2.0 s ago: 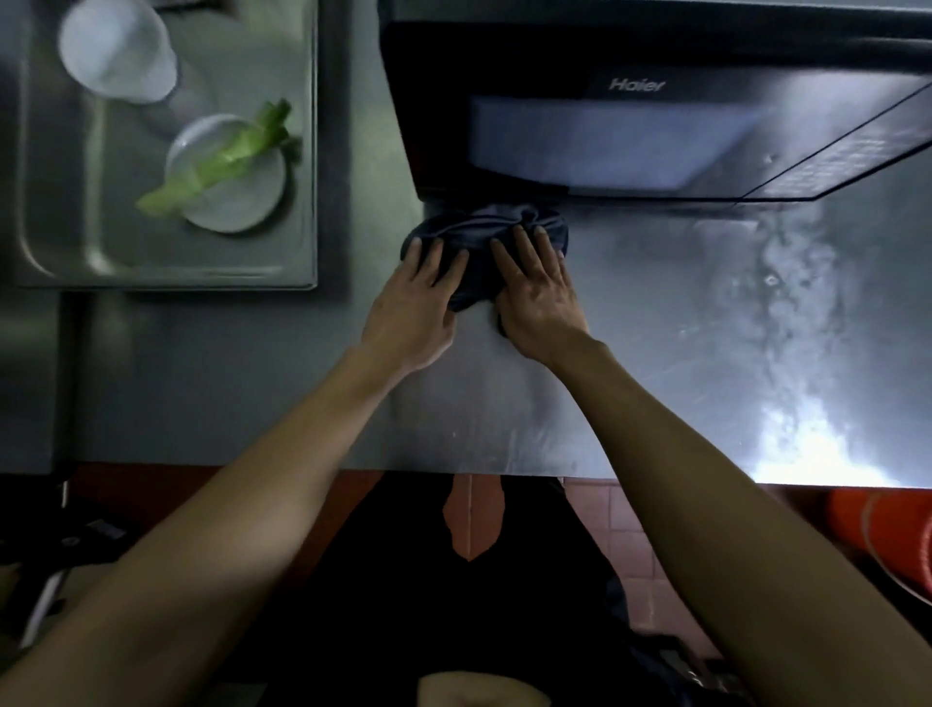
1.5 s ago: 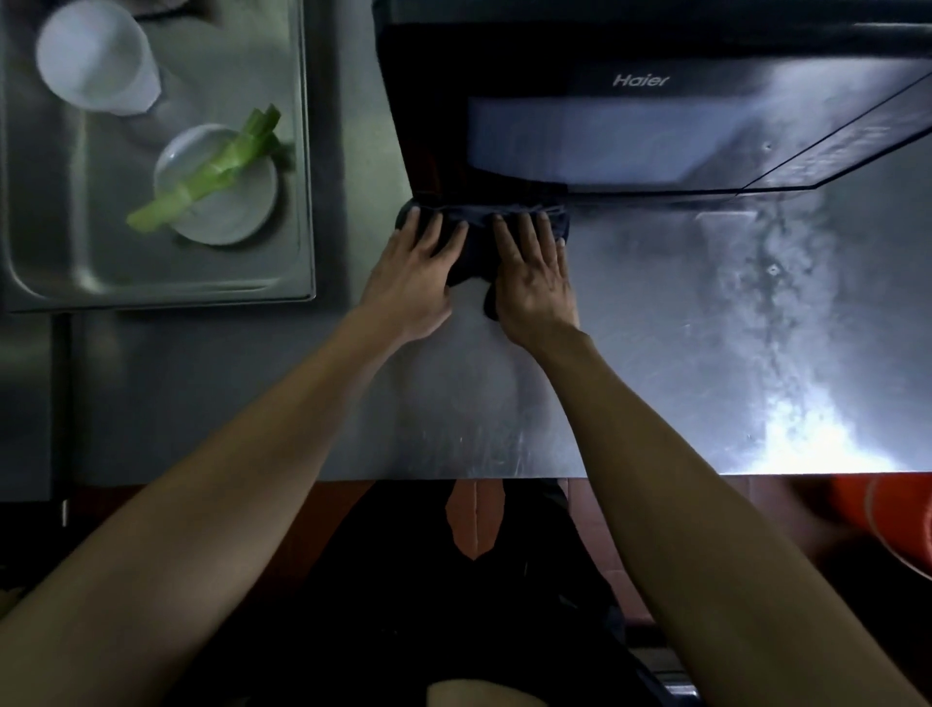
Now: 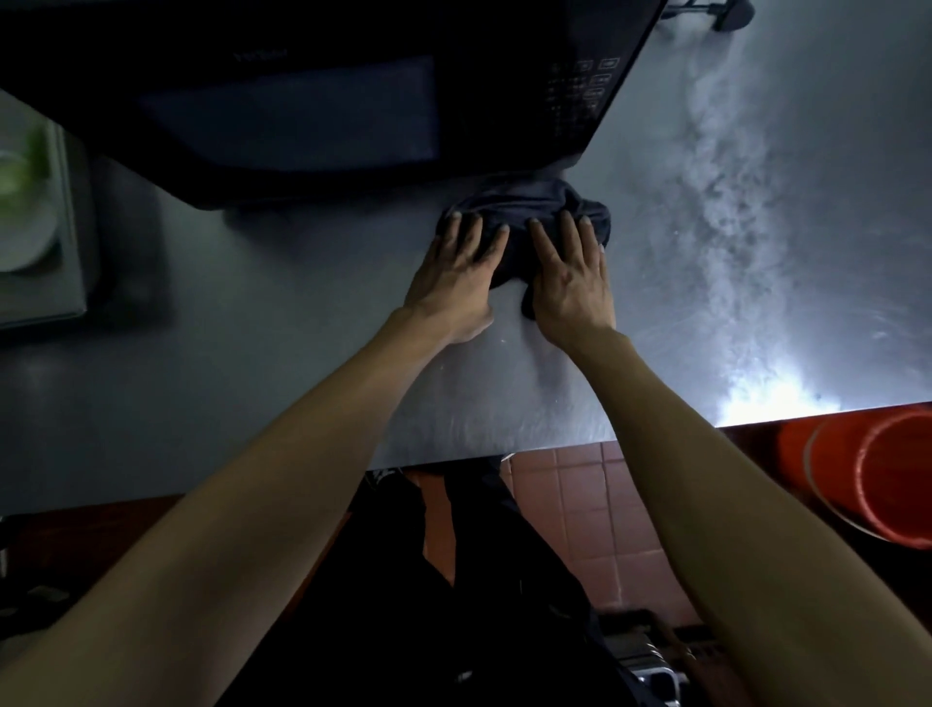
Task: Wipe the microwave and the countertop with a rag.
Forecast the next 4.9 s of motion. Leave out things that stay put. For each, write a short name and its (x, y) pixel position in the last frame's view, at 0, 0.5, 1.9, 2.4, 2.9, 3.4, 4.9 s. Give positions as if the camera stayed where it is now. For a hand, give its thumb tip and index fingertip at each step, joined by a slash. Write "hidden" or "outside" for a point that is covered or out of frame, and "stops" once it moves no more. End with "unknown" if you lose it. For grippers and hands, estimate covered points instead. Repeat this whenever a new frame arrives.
dark gray rag: (521, 227) (380, 288) (667, 407) (869, 384) outside outside outside
left hand: (478, 297)/(499, 221) (326, 379)/(330, 304) (652, 458)/(686, 427) (882, 412)/outside outside outside outside
right hand: (542, 269)/(542, 218) (390, 346)/(374, 287) (714, 475)/(705, 431) outside outside outside outside

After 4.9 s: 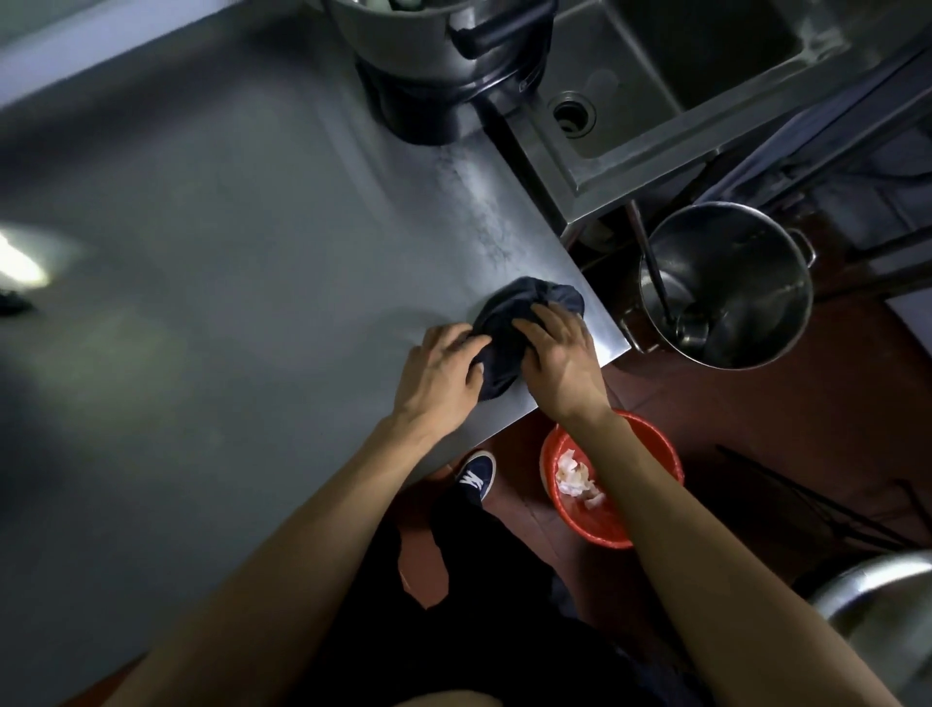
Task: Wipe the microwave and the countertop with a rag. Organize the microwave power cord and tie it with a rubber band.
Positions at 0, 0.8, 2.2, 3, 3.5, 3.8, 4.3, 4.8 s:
black microwave power cord: (12, 303) (12, 303) (12, 303) outside outside outside outside outside
left hand: (476, 366)/(482, 337) (141, 444)/(139, 410) outside outside outside outside outside outside
right hand: (533, 355)/(523, 325) (213, 415)/(195, 390) outside outside outside outside outside outside

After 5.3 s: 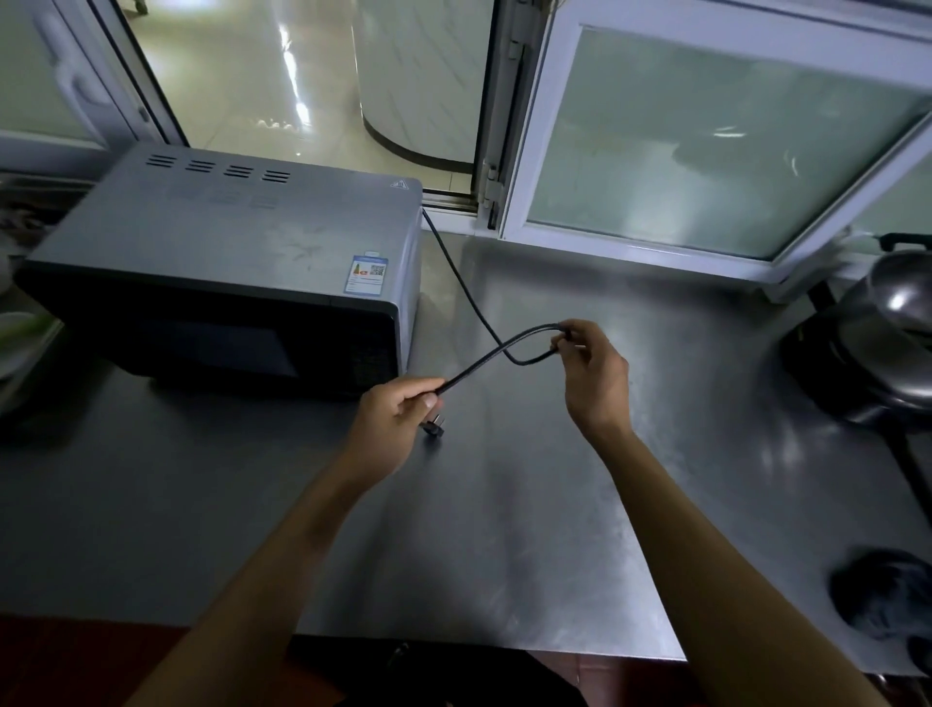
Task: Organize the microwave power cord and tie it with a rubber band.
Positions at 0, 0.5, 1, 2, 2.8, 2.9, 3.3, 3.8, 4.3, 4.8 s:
black microwave power cord: (505, 346) (561, 300) (567, 281) (591, 260) (549, 275) (548, 276) (535, 289) (533, 286) (522, 277) (519, 270)
left hand: (429, 397)/(438, 379) (495, 328)/(504, 321) (517, 299)/(515, 312) (543, 299)/(541, 301) (523, 299)/(522, 301) (523, 298)/(523, 299) (516, 305)/(515, 307) (509, 290)/(513, 281) (521, 298)/(503, 254) (510, 298)/(496, 279)
right hand: (565, 341)/(559, 328) (643, 309)/(637, 294) (644, 275)/(635, 259) (679, 234)/(672, 222) (596, 301)/(600, 264) (568, 308)/(567, 266) (552, 315)/(547, 274) (558, 287)/(554, 284) (556, 263)/(547, 266) (549, 262)/(544, 260)

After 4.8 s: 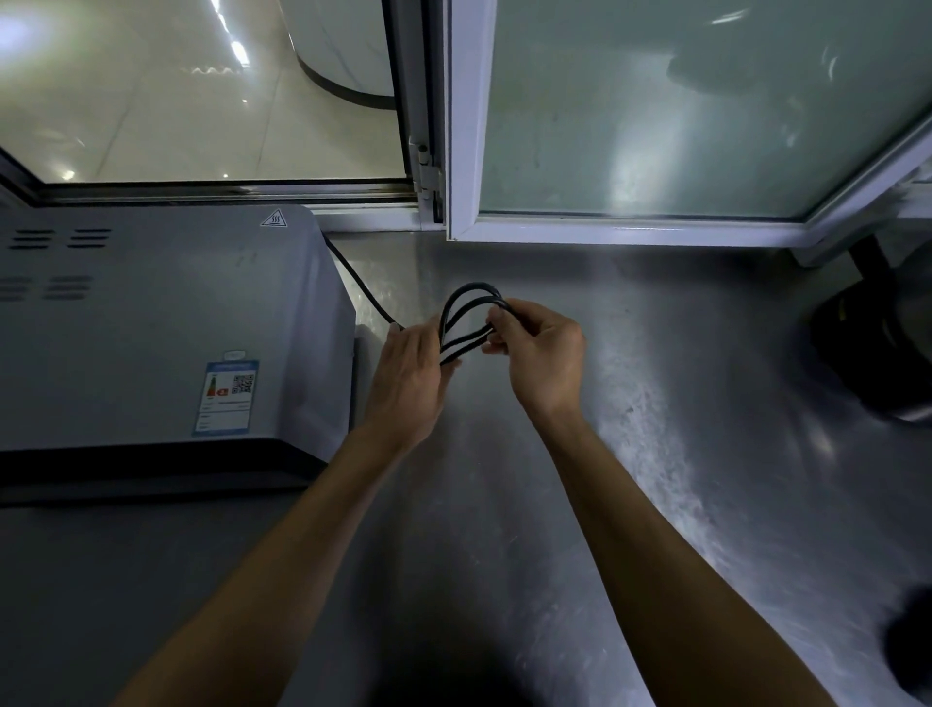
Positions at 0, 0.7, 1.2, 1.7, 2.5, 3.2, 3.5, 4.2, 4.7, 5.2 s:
black microwave power cord: (460, 327) (462, 317) (455, 320) (454, 311) (441, 270) (375, 139) (358, 68) (365, 98) (361, 126) (413, 229)
yellow rubber band: hidden hidden hidden hidden outside outside outside outside outside (503, 217)
left hand: (457, 358)/(436, 328) (449, 340)/(448, 335) (445, 342)/(439, 351) (445, 339)/(437, 356) (434, 297)/(432, 321) (380, 162)/(388, 205) (367, 85)/(376, 137) (373, 115)/(385, 147) (369, 137)/(381, 177) (410, 251)/(410, 287)
right hand: (500, 313)/(494, 308) (511, 301)/(500, 307) (496, 301)/(487, 294) (498, 280)/(488, 279) (488, 244)/(478, 224) (433, 74)/(424, 58) outside outside outside (515, 210)/(508, 226)

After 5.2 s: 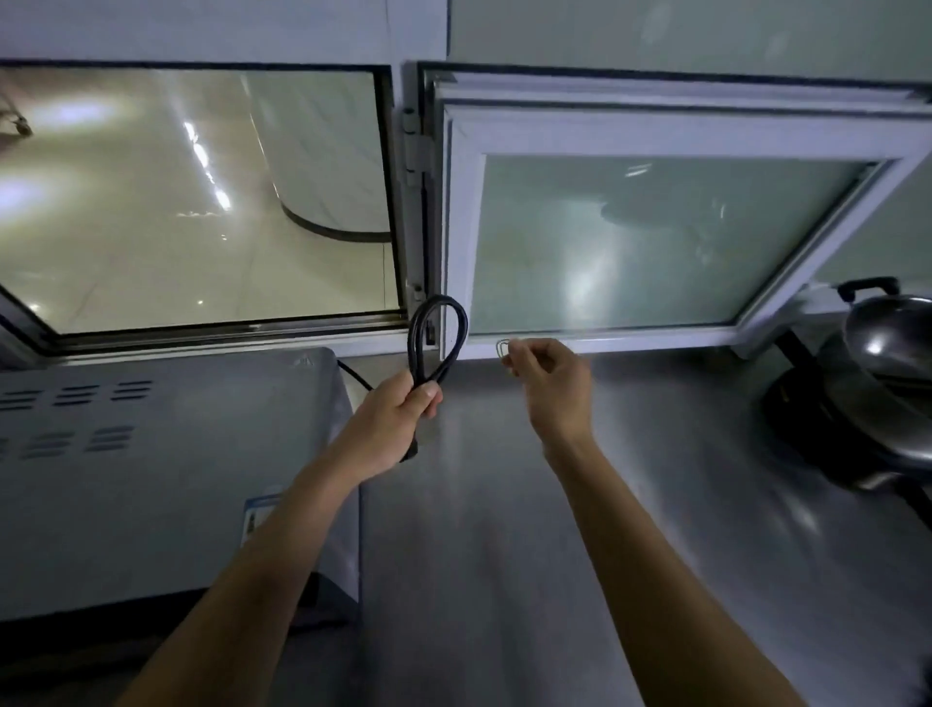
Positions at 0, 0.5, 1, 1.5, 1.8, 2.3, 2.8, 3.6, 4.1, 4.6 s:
black microwave power cord: (430, 364) (467, 413) (461, 424) (460, 428) (470, 435) (469, 425) (448, 407) (449, 415) (449, 403) (457, 408)
yellow rubber band: (504, 350) (522, 379) (539, 407) (505, 398) (486, 407) (462, 435) (455, 438) (446, 455) (459, 434) (467, 431)
left hand: (428, 382)/(429, 412) (460, 432)/(451, 457) (453, 441)/(442, 468) (452, 448)/(441, 471) (458, 452)/(449, 468) (453, 448)/(444, 465) (441, 425)/(439, 449) (443, 444)/(441, 461) (450, 423)/(448, 444) (449, 430)/(450, 443)
right hand: (513, 344)/(509, 357) (563, 412)/(540, 426) (546, 426)/(531, 410) (502, 422)/(519, 370) (481, 433)/(494, 378) (463, 445)/(477, 422) (476, 462)/(471, 465) (464, 478)/(441, 480) (467, 452)/(479, 407) (516, 415)/(499, 418)

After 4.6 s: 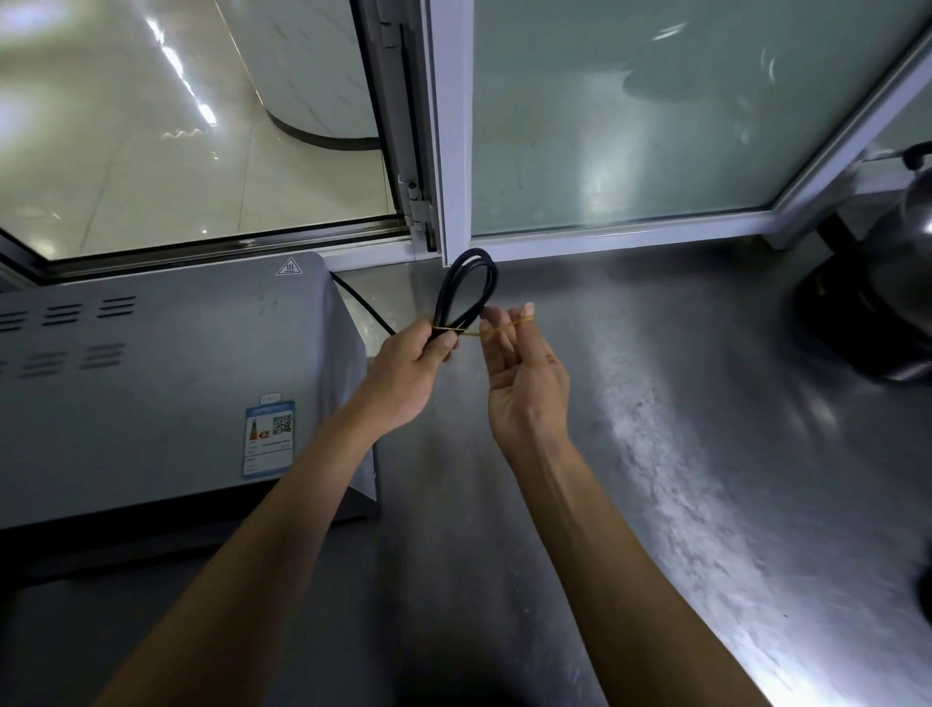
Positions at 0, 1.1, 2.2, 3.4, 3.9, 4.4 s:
black microwave power cord: (456, 309) (473, 354) (466, 352) (474, 374) (459, 363) (441, 356)
yellow rubber band: (466, 331) (462, 364) (458, 357) (471, 372) (458, 362) (442, 353)
left hand: (449, 332)/(451, 347) (458, 364)/(457, 363) (464, 363)/(455, 371) (455, 387)/(460, 366) (444, 386)/(437, 362) (441, 364)/(438, 360)
right hand: (519, 311)/(500, 316) (491, 308)/(485, 332) (494, 315)/(502, 326) (522, 378)/(520, 364) (499, 367)/(500, 357) (483, 363)/(484, 351)

